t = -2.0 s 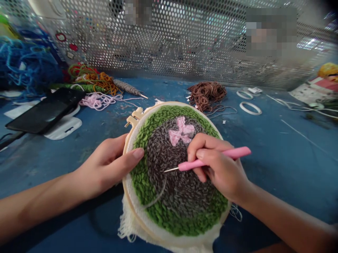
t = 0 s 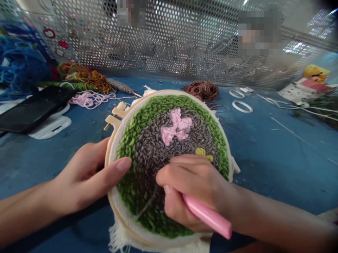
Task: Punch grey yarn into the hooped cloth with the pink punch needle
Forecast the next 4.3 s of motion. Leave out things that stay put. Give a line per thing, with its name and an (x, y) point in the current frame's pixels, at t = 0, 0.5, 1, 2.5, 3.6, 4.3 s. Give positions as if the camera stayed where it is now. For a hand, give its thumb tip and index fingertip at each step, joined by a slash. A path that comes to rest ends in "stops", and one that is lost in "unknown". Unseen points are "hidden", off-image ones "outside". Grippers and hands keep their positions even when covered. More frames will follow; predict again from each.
pink punch needle: (199, 210) (217, 163) (241, 178) (247, 171) (222, 161) (230, 160)
left hand: (132, 164)/(125, 169) (138, 160)/(133, 163) (135, 155)/(133, 161) (127, 152)/(135, 154) (129, 154)/(137, 155) (130, 153)/(137, 153)
right hand: (169, 189)/(170, 199) (198, 157)/(200, 171) (202, 169)/(210, 189) (213, 160)/(214, 177) (199, 156)/(200, 168) (204, 153)/(206, 166)

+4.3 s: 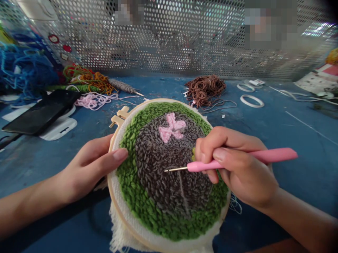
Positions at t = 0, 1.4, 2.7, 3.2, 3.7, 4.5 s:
pink punch needle: (233, 161) (235, 166) (231, 181) (230, 158) (198, 182) (219, 152)
left hand: (129, 153)/(137, 153) (122, 157)/(128, 168) (123, 159)/(132, 164) unknown
right hand: (206, 153)/(208, 168) (210, 159)/(212, 173) (199, 168)/(198, 186) (212, 149)/(213, 165) (175, 174)/(174, 187) (204, 145)/(202, 158)

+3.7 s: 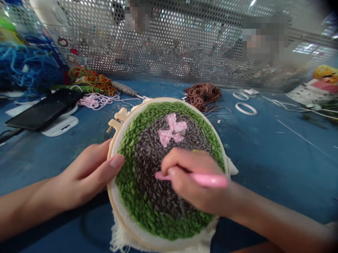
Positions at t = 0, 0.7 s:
pink punch needle: (191, 179) (211, 151)
right hand: (170, 171)/(169, 183) (198, 145)/(196, 157)

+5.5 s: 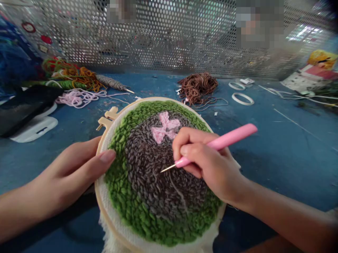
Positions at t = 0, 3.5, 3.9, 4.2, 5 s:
pink punch needle: (211, 148) (211, 156) (206, 169) (186, 172) (212, 147)
left hand: (117, 152)/(127, 159) (111, 155)/(116, 170) (111, 156)/(115, 170) (114, 161)/(117, 174) (117, 158)/(124, 166)
right hand: (179, 151)/(183, 166) (175, 157)/(181, 171) (162, 169)/(164, 178) (150, 173)/(152, 181) (182, 149)/(188, 161)

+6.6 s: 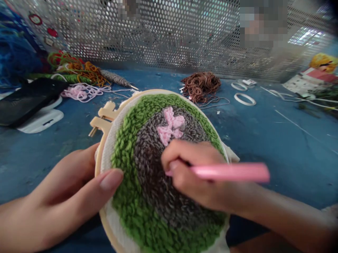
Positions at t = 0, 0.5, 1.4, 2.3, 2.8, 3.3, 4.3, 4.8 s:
embroidery hoop with stitched cloth: (163, 177) (167, 173) (167, 174) (168, 173) stops
pink punch needle: (215, 172) (223, 142) (220, 147) (214, 149) (223, 147) (218, 146) (209, 182) (243, 146)
left hand: (125, 169)/(140, 138) (127, 157)/(143, 138) (127, 160)/(144, 140) (128, 162)/(144, 156) (126, 163)/(145, 149) (129, 164)/(144, 154) (124, 165)/(141, 163) (130, 163)/(137, 170)
right hand: (172, 164)/(175, 175) (191, 145)/(195, 158) (182, 155)/(186, 169) (178, 156)/(183, 170) (190, 152)/(199, 166) (183, 155)/(191, 169) (170, 176)/(175, 186) (199, 147)/(203, 165)

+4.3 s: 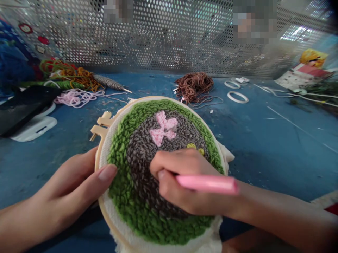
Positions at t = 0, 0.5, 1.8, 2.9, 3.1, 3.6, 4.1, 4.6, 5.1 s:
embroidery hoop with stitched cloth: (162, 174) (160, 173) (180, 171) (184, 171) (185, 171) (188, 162) (185, 165) (184, 166) (180, 164)
pink punch needle: (198, 182) (227, 146) (221, 119) (204, 147) (206, 146) (223, 130) (216, 137) (217, 143) (221, 137)
left hand: (115, 170)/(133, 166) (120, 167)/(130, 173) (160, 209)/(171, 170) unknown
right hand: (161, 178)/(166, 187) (188, 148)/(191, 166) (192, 120)/(194, 128) (184, 153)/(187, 159) (185, 153)/(189, 159) (201, 134)/(205, 141) (196, 141)/(199, 148) (194, 148)/(198, 155) (195, 143)/(200, 152)

